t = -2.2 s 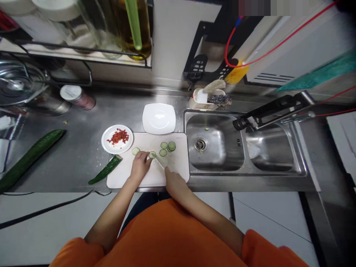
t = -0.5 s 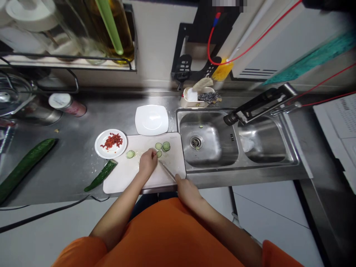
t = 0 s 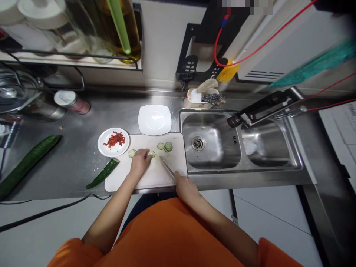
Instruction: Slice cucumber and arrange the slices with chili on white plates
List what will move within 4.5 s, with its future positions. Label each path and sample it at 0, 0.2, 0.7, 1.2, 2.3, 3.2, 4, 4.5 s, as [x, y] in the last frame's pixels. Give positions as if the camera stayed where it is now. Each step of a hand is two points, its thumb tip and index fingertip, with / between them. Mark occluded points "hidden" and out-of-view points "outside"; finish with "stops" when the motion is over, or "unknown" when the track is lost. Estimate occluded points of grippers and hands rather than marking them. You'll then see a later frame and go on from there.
kitchen knife with black handle: [169, 168] [164, 166] [160, 163] [159, 163] [166, 170] [167, 169] [160, 163] [159, 163]
cucumber slice: [151, 154] [152, 155] [151, 154] [152, 154] [133, 153] stops
cucumber slice: [161, 146] [161, 146] [161, 146] [161, 146] [161, 146] [160, 148] [151, 154] [151, 154]
left hand: [150, 155]/[150, 151] [150, 158]/[149, 152] [150, 157]/[149, 152] [150, 157]/[150, 153] [131, 154]/[132, 153] [155, 149]/[157, 148] [150, 158]/[149, 152] [149, 157]/[150, 152]
right hand: [183, 184]/[176, 177] [176, 179]/[171, 172] [171, 174]/[166, 171] [170, 175]/[165, 169] [181, 184]/[174, 178] [182, 183]/[175, 176] [171, 175]/[166, 172] [169, 174]/[164, 170]

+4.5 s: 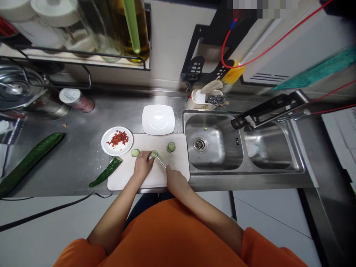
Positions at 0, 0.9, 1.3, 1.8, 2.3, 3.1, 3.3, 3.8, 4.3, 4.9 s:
kitchen knife with black handle: [162, 163] [167, 170] [167, 170] [167, 170] [170, 172] [170, 171] [171, 170] [172, 169] [168, 165] [166, 164]
cucumber slice: [154, 154] [149, 153] [136, 152] stops
cucumber slice: [171, 147] [171, 147] [171, 147] [171, 147] [171, 146] [157, 154] stops
left hand: [152, 157]/[153, 152] [146, 153]/[145, 154] [131, 154]/[132, 153] [132, 154]/[133, 153] [169, 147]/[168, 144] [154, 152]/[155, 151] [153, 152]/[158, 151] [157, 157]/[155, 152] stops
right hand: [172, 174]/[167, 171] [181, 185]/[175, 177] [181, 184]/[175, 178] [182, 185]/[175, 178] [184, 186]/[176, 178] [184, 186]/[177, 180] [185, 186]/[178, 180] [185, 184]/[180, 178] [178, 176]/[173, 171] [177, 175]/[172, 172]

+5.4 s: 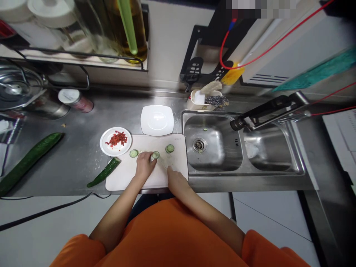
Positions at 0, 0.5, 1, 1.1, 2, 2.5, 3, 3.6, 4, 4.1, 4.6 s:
kitchen knife with black handle: [164, 165] [167, 170] [168, 169] [168, 169] [170, 172] [170, 172] [169, 171] [169, 168] [164, 163] stops
cucumber slice: [156, 155] [156, 155] [137, 152] [134, 153] stops
cucumber slice: [170, 148] [170, 148] [170, 148] [170, 148] [170, 148] [169, 149] [156, 154] stops
left hand: [154, 158]/[154, 153] [154, 158]/[153, 154] [135, 155]/[134, 154] [131, 155]/[130, 154] [169, 149]/[168, 147] [166, 148]/[166, 147] [153, 151]/[157, 149] [154, 156]/[153, 152] stops
right hand: [174, 176]/[169, 171] [180, 184]/[174, 178] [181, 186]/[176, 179] [181, 186]/[176, 179] [181, 186]/[176, 179] [182, 186]/[176, 179] [182, 186]/[177, 180] [181, 184]/[176, 174] [174, 176]/[169, 168] stops

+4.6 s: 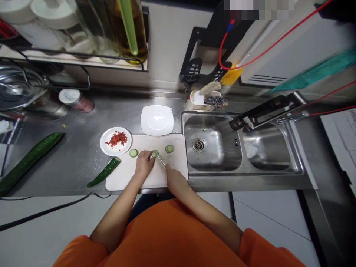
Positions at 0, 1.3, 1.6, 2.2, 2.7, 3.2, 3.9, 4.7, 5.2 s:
kitchen knife with black handle: [162, 162] [168, 169] [168, 170] [169, 171] [168, 169] [168, 168] [163, 162] [162, 162] [164, 165]
cucumber slice: [155, 154] [134, 153] stops
cucumber slice: [170, 148] [170, 148] [170, 148] [169, 149] [153, 154] stops
left hand: [153, 157]/[153, 151] [130, 155]/[129, 153] [147, 150]/[147, 147] [169, 150]/[170, 147] [154, 149]/[156, 150] [153, 156]/[152, 150] stops
right hand: [172, 175]/[167, 167] [180, 186]/[174, 176] [180, 185]/[174, 176] [180, 185]/[174, 175] [181, 185]/[174, 176] [182, 185]/[175, 175] [172, 175]/[167, 168] [171, 174]/[166, 168] [174, 180]/[169, 172]

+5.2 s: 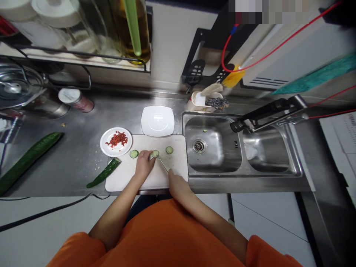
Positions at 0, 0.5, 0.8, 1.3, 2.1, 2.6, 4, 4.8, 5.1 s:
kitchen knife with black handle: [165, 166] [169, 170] [168, 171] [171, 173] [172, 173] [172, 170] [160, 164] [165, 175] [167, 176]
cucumber slice: [155, 154] [143, 152] [135, 153] [134, 154] [134, 154] [134, 154] [134, 154] [134, 154] hidden
cucumber slice: [169, 150] [169, 150] [169, 150] [169, 150] [167, 152] [154, 154] [156, 154] [156, 155] [142, 153]
left hand: [154, 157]/[153, 152] [141, 155]/[140, 153] [131, 156]/[131, 154] [166, 151]/[165, 147] [164, 151]/[164, 151] [154, 157]/[153, 152] [153, 157]/[154, 152] [154, 156]/[153, 156] [140, 155]/[139, 155]
right hand: [175, 182]/[170, 173] [181, 186]/[175, 178] [181, 186]/[174, 177] [179, 185]/[174, 177] [180, 186]/[174, 177] [181, 185]/[176, 176] [171, 178]/[166, 171] [179, 188]/[173, 180] [178, 188]/[173, 181]

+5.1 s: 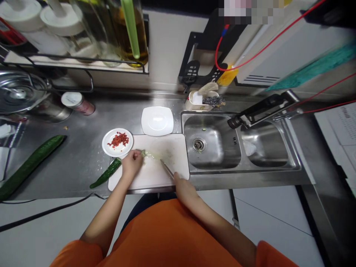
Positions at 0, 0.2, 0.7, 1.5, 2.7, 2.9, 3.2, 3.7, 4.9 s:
kitchen knife with black handle: [169, 170] [169, 170] [170, 170] [184, 152] [185, 168] stops
white square plate: [157, 121] [157, 121] [157, 121] [157, 121] [159, 122] [160, 128] [162, 147] [161, 153] [161, 153]
cucumber slice: [143, 152] [136, 154] [138, 154] [138, 154] hidden hidden [135, 154] stops
left hand: [141, 154]/[140, 154] [132, 155]/[131, 153] [139, 156]/[140, 150] [139, 156]/[139, 150] [147, 135]/[145, 133] [147, 144]/[144, 144] [148, 163]/[145, 162] [148, 167]/[146, 168] [134, 155]/[132, 156]
right hand: [180, 185]/[175, 179] [180, 185]/[175, 179] [180, 181]/[176, 175] [183, 171]/[182, 158] [177, 129]/[173, 129] [179, 137]/[175, 136] [181, 156]/[177, 155] [181, 161]/[178, 160] [179, 162]/[178, 158]

